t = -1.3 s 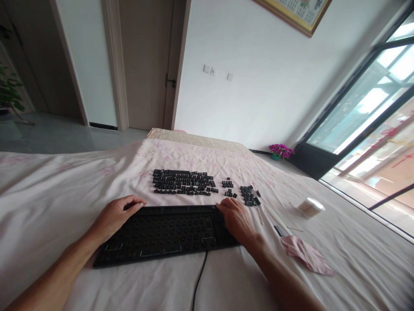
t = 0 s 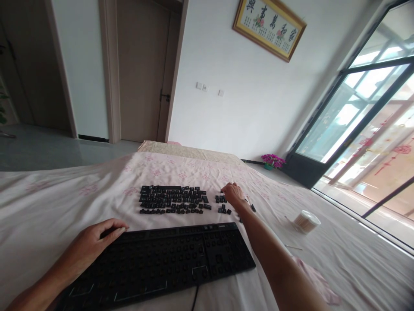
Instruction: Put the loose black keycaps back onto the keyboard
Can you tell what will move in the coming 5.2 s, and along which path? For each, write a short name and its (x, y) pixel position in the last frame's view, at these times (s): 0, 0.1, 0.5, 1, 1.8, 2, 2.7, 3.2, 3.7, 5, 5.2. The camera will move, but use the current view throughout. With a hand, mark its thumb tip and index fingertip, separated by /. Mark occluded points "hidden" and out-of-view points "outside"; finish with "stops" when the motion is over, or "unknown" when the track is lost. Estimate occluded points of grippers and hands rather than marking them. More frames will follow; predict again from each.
black keycap: hidden hidden (221, 189) (222, 190) (215, 200) (218, 216) (215, 226) stops
right hand: (226, 191)/(222, 192) (225, 190)/(222, 191) (223, 190)/(221, 190) (223, 191)/(222, 190) (217, 200)/(215, 198) (220, 216)/(215, 216) (218, 224)/(215, 227) (216, 225)/(216, 233) (221, 236)/(213, 233) (218, 194)/(216, 195) (218, 193)/(216, 194)

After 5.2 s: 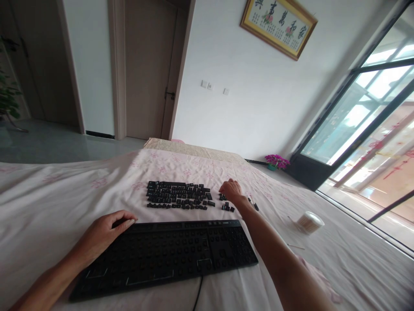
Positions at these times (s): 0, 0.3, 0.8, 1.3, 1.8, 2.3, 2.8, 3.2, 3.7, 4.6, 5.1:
black keycap: hidden hidden (221, 193) (221, 193) (219, 190) (213, 225) (212, 228) stops
right hand: (222, 191)/(220, 192) (222, 192)/(221, 192) (223, 194)/(221, 194) (221, 193)/(221, 194) (220, 190)/(219, 191) (214, 225)/(212, 225) (211, 231)/(208, 229) (211, 232)/(209, 230) (211, 231)/(208, 230) (221, 243)/(206, 230) (232, 201)/(228, 199)

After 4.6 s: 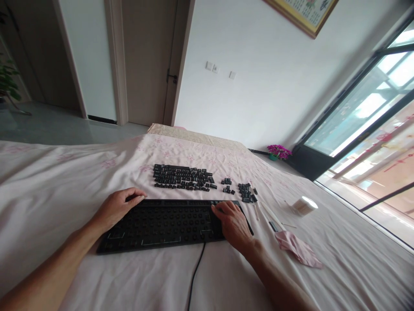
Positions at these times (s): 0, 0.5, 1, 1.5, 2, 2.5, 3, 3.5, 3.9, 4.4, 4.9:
black keycap: (226, 179) (226, 179) (227, 177) (226, 178) (220, 180) (218, 205) (218, 207) stops
right hand: (223, 218)/(209, 207) (234, 184)/(230, 182) (229, 177)/(226, 178) (227, 177)/(226, 178) (222, 180)/(219, 180) (220, 207)/(216, 205) (220, 208)/(216, 206) (220, 208)/(217, 208) (222, 211)/(216, 209) (234, 193)/(228, 190) (232, 179)/(230, 178)

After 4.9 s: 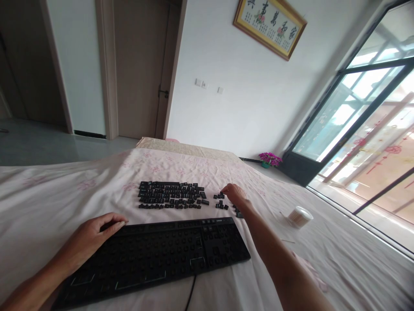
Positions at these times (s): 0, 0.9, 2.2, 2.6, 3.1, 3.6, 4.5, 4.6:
black keycap: (221, 193) (221, 191) (213, 227) (213, 227) hidden hidden hidden hidden
left hand: (126, 221)/(126, 223) (125, 221)/(125, 223) (125, 223)/(125, 223) (124, 222)/(125, 221) (126, 222)/(126, 224) (121, 222)/(124, 221) (128, 230)/(129, 224) (129, 231)/(130, 225)
right hand: (224, 192)/(222, 191) (222, 193)/(221, 191) (216, 229)/(212, 227) (222, 234)/(212, 227) (229, 242)/(213, 226) (232, 229)/(230, 215) (235, 234)/(227, 220) (235, 233)/(228, 220)

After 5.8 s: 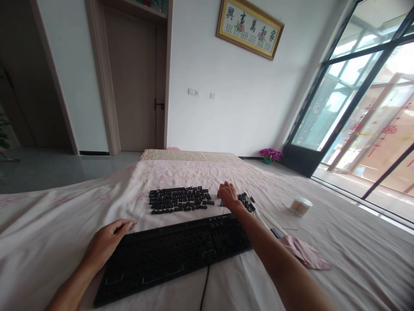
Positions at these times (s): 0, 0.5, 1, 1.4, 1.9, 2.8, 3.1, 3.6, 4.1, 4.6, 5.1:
black keycap: (219, 195) (215, 216) (214, 228) stops
black keycap: (222, 196) (222, 196) (222, 196) (222, 196) (222, 196) (222, 196) (222, 194) (222, 194) (217, 200) (219, 227) (218, 228)
right hand: (219, 196)/(218, 197) (217, 215)/(214, 213) (215, 230)/(211, 228) (215, 231)/(212, 232) (224, 239)/(212, 229) (226, 193)/(224, 193) (223, 195)/(222, 195) (223, 194)/(221, 195) (218, 200)/(216, 199) (220, 230)/(217, 228) (220, 230)/(217, 231)

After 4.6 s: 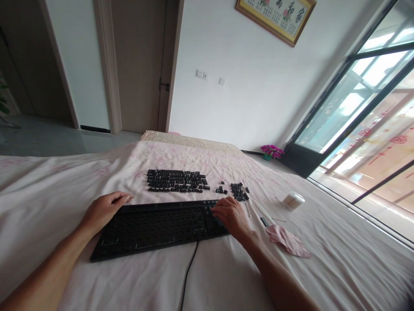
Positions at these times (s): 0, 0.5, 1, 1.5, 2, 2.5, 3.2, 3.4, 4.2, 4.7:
black keycap: (223, 182) (223, 182) (223, 182) (223, 182) (223, 182) (223, 182) (220, 207) (218, 211) stops
right hand: (214, 212)/(211, 210) (213, 212)/(210, 213) (218, 217)/(210, 213) (221, 219)/(209, 214) (228, 182)/(225, 181) (223, 183)/(222, 182) (220, 208)/(218, 206) (218, 211)/(216, 211) (219, 213)/(218, 218) (220, 215)/(213, 214)

